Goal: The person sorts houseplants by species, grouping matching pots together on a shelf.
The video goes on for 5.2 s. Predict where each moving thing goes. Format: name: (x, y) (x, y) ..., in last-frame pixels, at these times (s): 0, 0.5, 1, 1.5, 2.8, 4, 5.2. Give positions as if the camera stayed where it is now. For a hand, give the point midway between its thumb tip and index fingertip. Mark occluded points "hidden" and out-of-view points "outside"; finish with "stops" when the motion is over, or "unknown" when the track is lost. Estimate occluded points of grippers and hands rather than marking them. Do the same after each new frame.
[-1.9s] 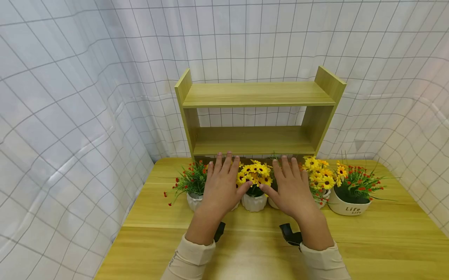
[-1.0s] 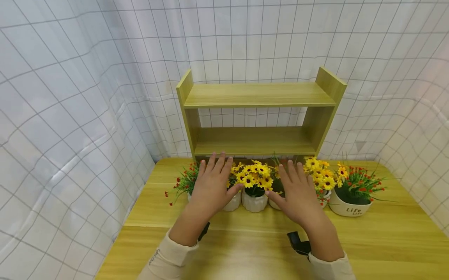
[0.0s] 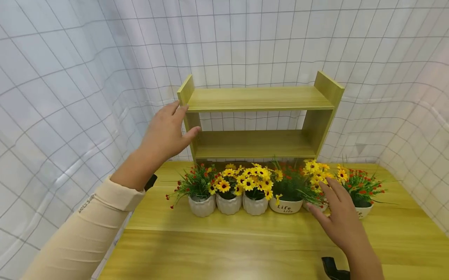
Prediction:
left hand: (186, 118) (178, 114) (180, 116) (179, 109) (180, 100) (176, 101) (179, 113)
right hand: (305, 195) (322, 196) (323, 198) (315, 201) (315, 199) (311, 192) (323, 192)

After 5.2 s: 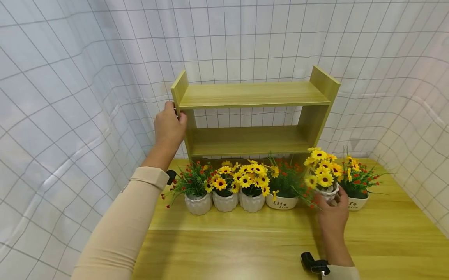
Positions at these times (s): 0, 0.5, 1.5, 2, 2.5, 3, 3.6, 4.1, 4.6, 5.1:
yellow sunflowers in white pot with twine: (323, 177) (334, 168) (331, 147) (327, 131) (326, 108) (326, 87) (322, 72) (315, 68) (307, 65) (303, 62)
right hand: (319, 188) (327, 179) (326, 158) (323, 141) (322, 119) (322, 99) (317, 84) (309, 77) (299, 74) (298, 72)

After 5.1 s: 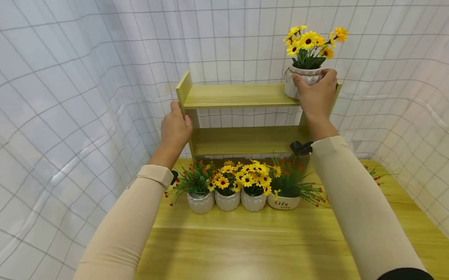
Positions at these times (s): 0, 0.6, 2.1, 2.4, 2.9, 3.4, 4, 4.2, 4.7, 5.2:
right hand: (300, 73) (299, 128) (254, 198) (251, 198) (252, 193) (251, 187) (249, 183) stops

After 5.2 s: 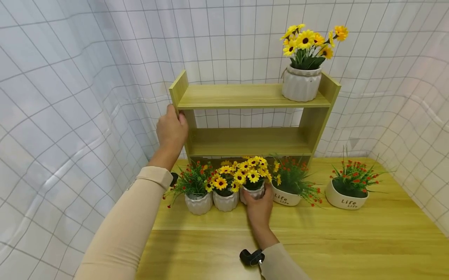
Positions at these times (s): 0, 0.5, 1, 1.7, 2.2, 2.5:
full yellow sunflowers in white ribbed pot: (254, 180) (258, 179) (265, 175) (279, 164) (287, 149) (295, 133)
right hand: (246, 185) (252, 187) (259, 183) (274, 175) (282, 159) (287, 144)

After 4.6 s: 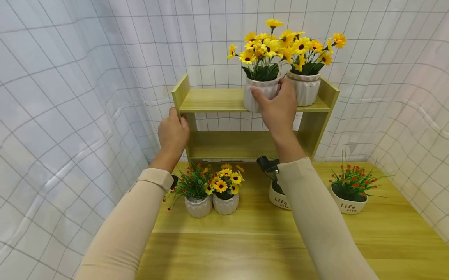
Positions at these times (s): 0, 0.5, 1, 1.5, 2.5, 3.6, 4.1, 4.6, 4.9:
right hand: (257, 84) (255, 80) (258, 86) (255, 144) (227, 199) (222, 193) (219, 188) stops

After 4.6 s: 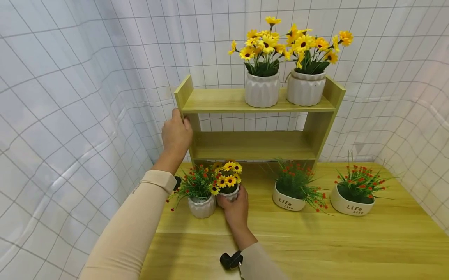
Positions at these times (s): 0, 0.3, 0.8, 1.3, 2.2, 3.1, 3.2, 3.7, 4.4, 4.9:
small yellow sunflowers in white ribbed pot: (228, 183) (230, 185) (236, 185) (246, 176) (264, 136) (240, 87) (237, 84) (232, 79) (224, 75) (217, 71)
right hand: (222, 189) (225, 190) (232, 191) (242, 183) (259, 147) (238, 101) (236, 98) (230, 92) (222, 88) (216, 85)

